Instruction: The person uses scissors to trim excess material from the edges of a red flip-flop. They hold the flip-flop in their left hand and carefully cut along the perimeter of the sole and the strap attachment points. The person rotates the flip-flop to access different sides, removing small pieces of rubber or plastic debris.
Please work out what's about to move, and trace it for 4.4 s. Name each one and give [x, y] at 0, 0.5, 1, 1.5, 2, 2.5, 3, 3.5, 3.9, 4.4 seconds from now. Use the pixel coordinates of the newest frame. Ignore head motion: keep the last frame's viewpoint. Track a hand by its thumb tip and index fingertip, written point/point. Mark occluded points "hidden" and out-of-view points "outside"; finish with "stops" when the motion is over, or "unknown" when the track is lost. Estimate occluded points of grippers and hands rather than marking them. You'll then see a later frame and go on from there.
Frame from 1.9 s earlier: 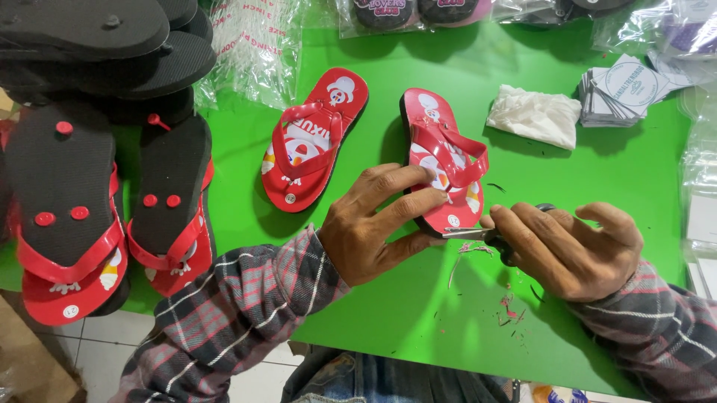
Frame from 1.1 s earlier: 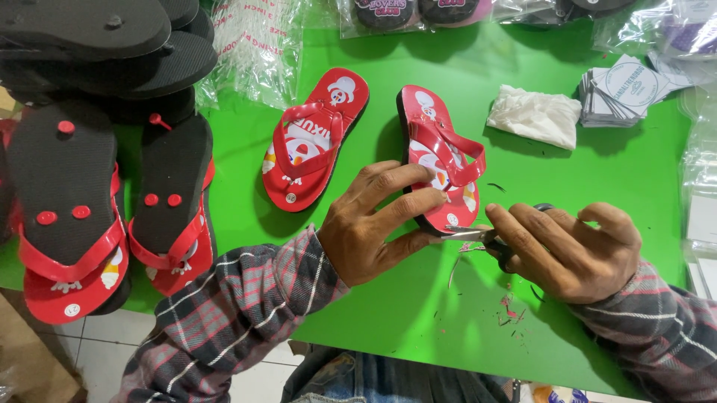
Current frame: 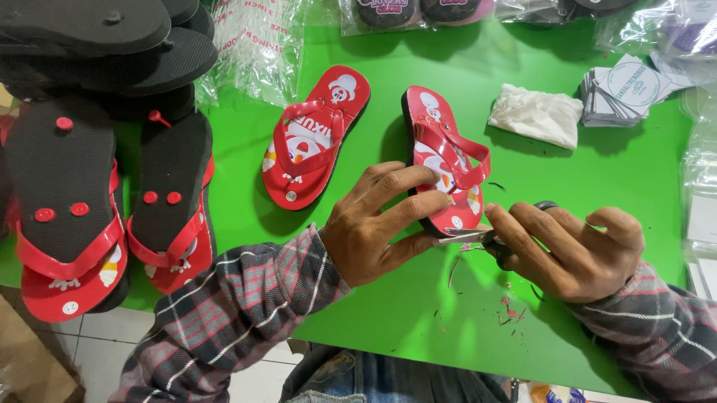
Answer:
red flip-flop with snowman print: [444, 160] [445, 161] [440, 160] [439, 160] [435, 160] [436, 160] [433, 160] [426, 159] [426, 159] [419, 156]

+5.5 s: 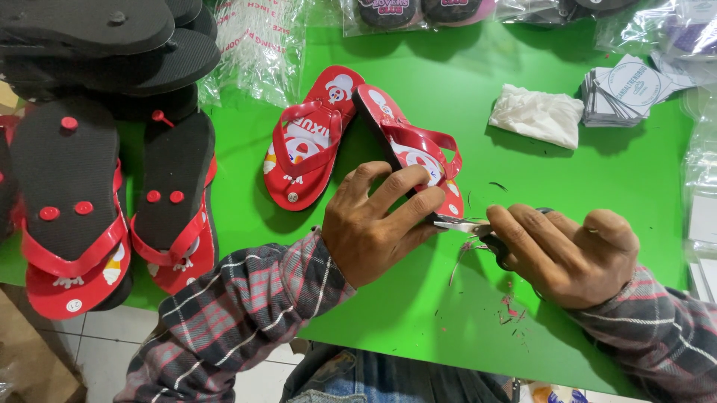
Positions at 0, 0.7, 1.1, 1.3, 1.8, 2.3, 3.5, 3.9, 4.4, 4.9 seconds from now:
red flip-flop with snowman print: [413, 152] [417, 142] [451, 137] [456, 148] [458, 160] [455, 165] [460, 138] [469, 144] [491, 193] [487, 180]
black-handled scissors: [484, 231] [504, 220] [509, 225] [504, 235] [497, 241] [497, 241] [536, 221] [556, 213] [614, 161] [631, 161]
left hand: [448, 216]/[441, 195] [440, 217]/[435, 186] [436, 226]/[433, 192] [438, 233]/[438, 196] [441, 235]/[446, 200] [441, 236]/[445, 201] [442, 240]/[423, 196] [439, 246]/[417, 202] [414, 267]/[419, 226] [395, 232]/[413, 184]
right hand: [503, 248]/[493, 206] [475, 229]/[512, 208] [483, 225]/[506, 198] [495, 241]/[503, 201] [512, 241]/[506, 213] [515, 240]/[507, 211] [490, 233]/[531, 206] [501, 241]/[530, 197] [573, 185]/[580, 124] [577, 182]/[599, 139]

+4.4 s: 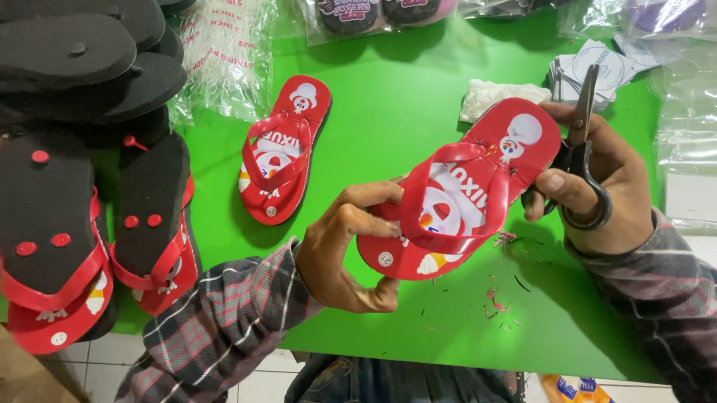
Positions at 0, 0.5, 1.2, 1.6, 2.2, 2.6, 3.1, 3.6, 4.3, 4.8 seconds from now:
red flip-flop with snowman print: [459, 190] [454, 178] [445, 176] [445, 176] [437, 193] [418, 198] [404, 188] [395, 182] [398, 182] [382, 172]
black-handled scissors: [578, 148] [594, 146] [581, 173] [586, 198] [569, 181] [558, 193] [526, 240] [514, 226] [515, 214] [502, 214]
left hand: [390, 270]/[388, 230] [367, 238]/[379, 188] [408, 225]/[372, 153] [407, 229]/[375, 156] [379, 228]/[381, 166] [379, 242]/[330, 131] [387, 236]/[309, 111] [389, 236]/[302, 116] [382, 233]/[315, 123] [379, 212]/[307, 120]
right hand: [539, 175]/[544, 114] [544, 172]/[563, 127] [515, 211]/[554, 154] [516, 205]/[567, 171] [523, 205]/[537, 169] [512, 214]/[533, 186] [499, 225]/[518, 215] [486, 218]/[505, 198] [486, 218]/[501, 194] [492, 248]/[507, 190]

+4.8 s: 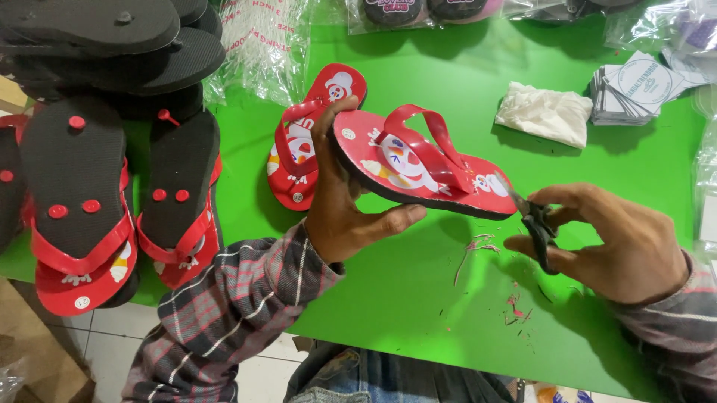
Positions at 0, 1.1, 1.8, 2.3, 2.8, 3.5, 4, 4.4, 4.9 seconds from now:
red flip-flop with snowman print: [422, 168] [446, 172] [455, 171] [450, 169] [400, 168] [411, 176] stops
black-handled scissors: [532, 222] [577, 185] [596, 184] [585, 196] [522, 217] [507, 233] stops
left hand: [415, 208]/[352, 108] [434, 231]/[374, 127] [420, 227]/[371, 121] [427, 227]/[368, 115] [386, 201]/[326, 102] [399, 204]/[350, 112] [404, 209]/[360, 118] stops
right hand: [518, 255]/[540, 198] [529, 226]/[571, 178] [539, 213]/[594, 176] [533, 226]/[582, 182] [508, 223]/[529, 189] [519, 239]/[519, 210] [502, 245]/[516, 216] [487, 248]/[515, 215] [512, 243]/[519, 216]

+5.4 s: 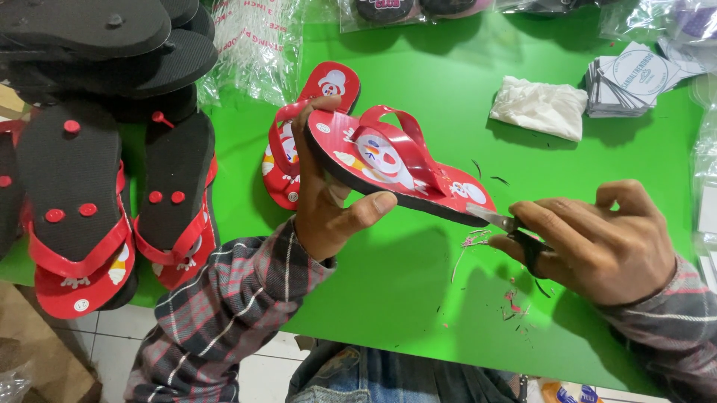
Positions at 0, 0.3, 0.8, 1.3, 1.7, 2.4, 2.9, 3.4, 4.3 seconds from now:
red flip-flop with snowman print: [399, 169] [407, 169] [434, 180] [445, 176] [432, 181] [420, 198] [427, 288] [460, 256] [459, 185]
black-handled scissors: [513, 227] [537, 224] [580, 203] [605, 181] [579, 194] [560, 205] [536, 226] [572, 206] [616, 177]
left hand: [383, 195]/[337, 108] [378, 178]/[332, 112] [390, 168]/[364, 146] [403, 201]/[387, 139] [400, 184]/[397, 164] [404, 191]/[406, 171] [453, 268]/[458, 253] [460, 280]/[470, 204] [408, 192]/[401, 163]
right hand: [493, 239]/[521, 212] [492, 247]/[527, 202] [531, 226]/[544, 199] [551, 215]/[555, 188] [530, 228]/[544, 188] [518, 246]/[526, 193] [508, 275]/[496, 231] [532, 246]/[530, 213] [554, 197]/[580, 159]

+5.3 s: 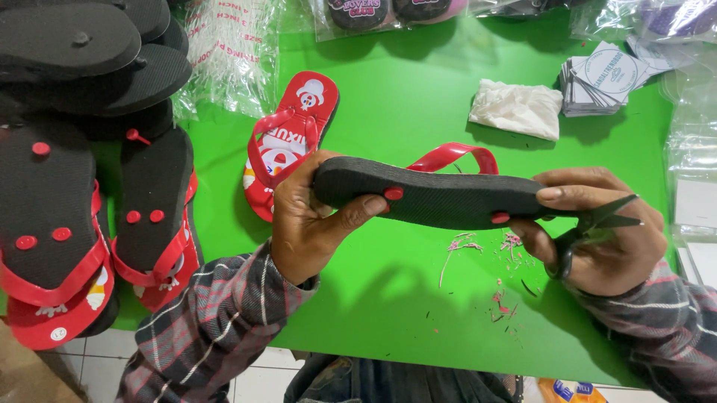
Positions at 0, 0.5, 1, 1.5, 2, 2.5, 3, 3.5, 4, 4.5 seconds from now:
red flip-flop with snowman print: [431, 193] [431, 194] [417, 206] [416, 207] [433, 193] [410, 206] [376, 198] [378, 200] stops
black-handled scissors: [583, 229] [577, 238] [531, 238] [529, 239] [583, 182] [553, 202] [515, 216] [513, 228] [513, 234] [508, 240]
left hand: [378, 202]/[363, 175] [378, 201]/[365, 176] [377, 191]/[372, 169] [377, 190]/[373, 168] [382, 236]/[343, 135] [417, 233]/[422, 176] [392, 219]/[400, 175] [392, 226]/[401, 177] [394, 235]/[407, 183] [391, 233]/[405, 184]
right hand: [524, 228]/[553, 196] [519, 230]/[547, 203] [498, 252]/[489, 192] [496, 254]/[488, 194] [526, 216]/[522, 171] [500, 238]/[503, 179] [478, 245]/[504, 186] [483, 253]/[500, 195] [488, 260]/[503, 199] [485, 265]/[502, 209]

